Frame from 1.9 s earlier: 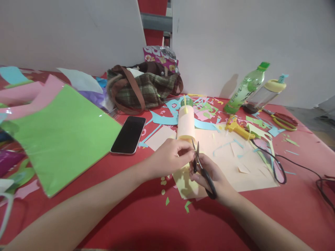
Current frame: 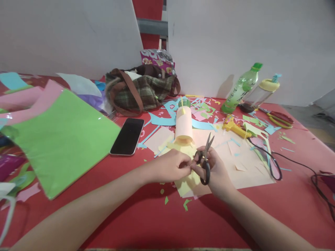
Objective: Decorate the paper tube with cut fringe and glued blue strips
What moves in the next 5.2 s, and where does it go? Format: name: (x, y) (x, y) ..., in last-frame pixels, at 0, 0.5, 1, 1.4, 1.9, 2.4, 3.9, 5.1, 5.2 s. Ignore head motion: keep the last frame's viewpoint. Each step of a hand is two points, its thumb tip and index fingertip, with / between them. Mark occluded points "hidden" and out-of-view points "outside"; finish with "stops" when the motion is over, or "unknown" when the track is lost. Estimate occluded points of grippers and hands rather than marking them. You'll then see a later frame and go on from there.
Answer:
black-handled scissors: (205, 160) (203, 159) (202, 160) (201, 160) (202, 159) (203, 159) (208, 166) stops
left hand: (189, 168)/(185, 176) (192, 165)/(190, 169) (183, 162)/(181, 167) (152, 174)/(149, 177) (147, 157)/(156, 159) (147, 171)/(156, 153) (138, 180)/(151, 175) (143, 190)/(166, 173) (143, 188)/(165, 173)
right hand: (193, 166)/(199, 152) (192, 167)/(198, 153) (191, 165)/(196, 153) (191, 166)/(195, 153) (191, 164)/(196, 153) (192, 164)/(196, 153) (198, 170)/(202, 159) stops

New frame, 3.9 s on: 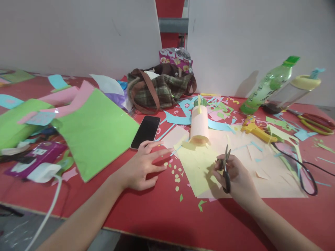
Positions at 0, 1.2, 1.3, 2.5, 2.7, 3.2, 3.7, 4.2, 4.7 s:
black-handled scissors: (226, 169) (225, 170) (225, 170) (225, 170) (228, 167) (232, 163) (226, 172) (222, 173) (233, 149)
left hand: (155, 174)/(167, 171) (159, 184)/(182, 171) (160, 183)/(181, 170) (161, 185)/(181, 178) (161, 186)/(184, 178) (162, 193)/(182, 191) (205, 186)/(206, 172) (200, 175)/(199, 183) (189, 162)/(191, 166)
right hand: (215, 171)/(219, 160) (215, 173)/(219, 162) (215, 174)/(218, 162) (215, 174)/(218, 162) (215, 172)/(219, 160) (218, 168)/(223, 157) (213, 176)/(217, 163) (208, 179)/(210, 165) (237, 154)/(235, 152)

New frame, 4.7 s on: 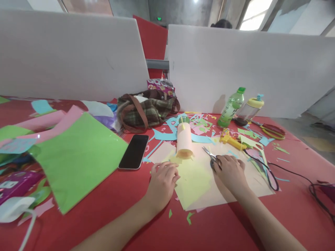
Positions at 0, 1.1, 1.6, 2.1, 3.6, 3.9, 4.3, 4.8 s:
pale pink paper tube with decorations: (184, 139) (182, 135) (181, 132) (180, 126) (184, 126) stops
yellow hot glue gun: (230, 141) (230, 141) (230, 141) (230, 141) (228, 137) (226, 136) (273, 113) (241, 139)
left hand: (175, 175)/(178, 179) (184, 150)/(184, 153) (179, 148)/(179, 150) (175, 135)/(174, 138) (178, 136)/(180, 137) (178, 138)/(179, 140) stops
right hand: (218, 163)/(216, 161) (187, 117)/(186, 117) unknown

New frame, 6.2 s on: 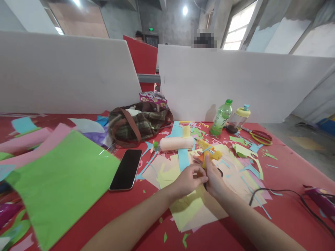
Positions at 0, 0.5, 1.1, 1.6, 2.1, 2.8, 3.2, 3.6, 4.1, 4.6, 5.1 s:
yellow hot glue gun: (209, 151) (207, 151) (212, 153) (218, 136) (202, 137) (194, 142) (195, 142) (194, 143) (195, 143) (197, 142) (199, 141)
left hand: (208, 179)/(206, 180) (205, 177)/(203, 180) (207, 182)/(206, 184) (168, 148)/(172, 146) (165, 144)/(170, 136) stops
right hand: (206, 155)/(199, 156) (204, 166)/(200, 167) (202, 164)/(201, 163) (214, 148)/(215, 153) (205, 153)/(204, 152) (194, 155)/(200, 158) (195, 154)/(200, 158) (195, 155)/(197, 158) (197, 156)/(201, 159) (197, 155)/(200, 154) (200, 154)/(206, 156)

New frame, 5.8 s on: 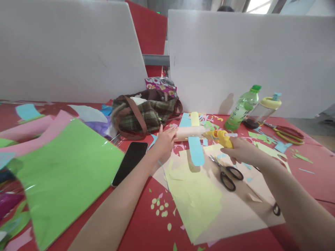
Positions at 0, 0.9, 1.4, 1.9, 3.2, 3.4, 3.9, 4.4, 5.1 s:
yellow hot glue gun: (221, 137) (219, 146) (219, 152) stops
left hand: (175, 137)/(180, 129) (179, 143)/(176, 147) (176, 139)/(178, 141) (177, 138)/(178, 141) (178, 137)/(180, 138) (176, 137)/(180, 137) (175, 137)/(179, 139) (176, 139)/(180, 139) (173, 140)/(180, 137)
right hand: (223, 151)/(226, 152) (198, 143)/(194, 138) (182, 137)/(179, 135) (181, 139)/(178, 139) (186, 136)/(184, 135) (188, 136)/(183, 136) (186, 135)/(183, 138) (187, 135)/(186, 137) (192, 134)/(193, 137)

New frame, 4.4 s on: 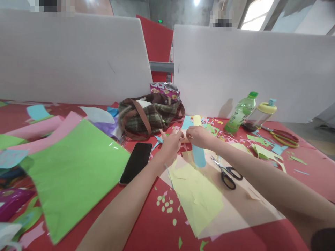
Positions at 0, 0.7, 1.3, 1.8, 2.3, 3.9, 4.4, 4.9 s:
small pink paper star: hidden (176, 131) (175, 131) (175, 131) hidden hidden (146, 159) (146, 159)
right hand: (190, 136)/(189, 138) (194, 136)/(195, 139) (194, 137)/(195, 139) (194, 136)/(195, 138) (195, 133)/(195, 136) (185, 139)/(182, 143) (147, 156)/(146, 159) (178, 167)/(177, 170)

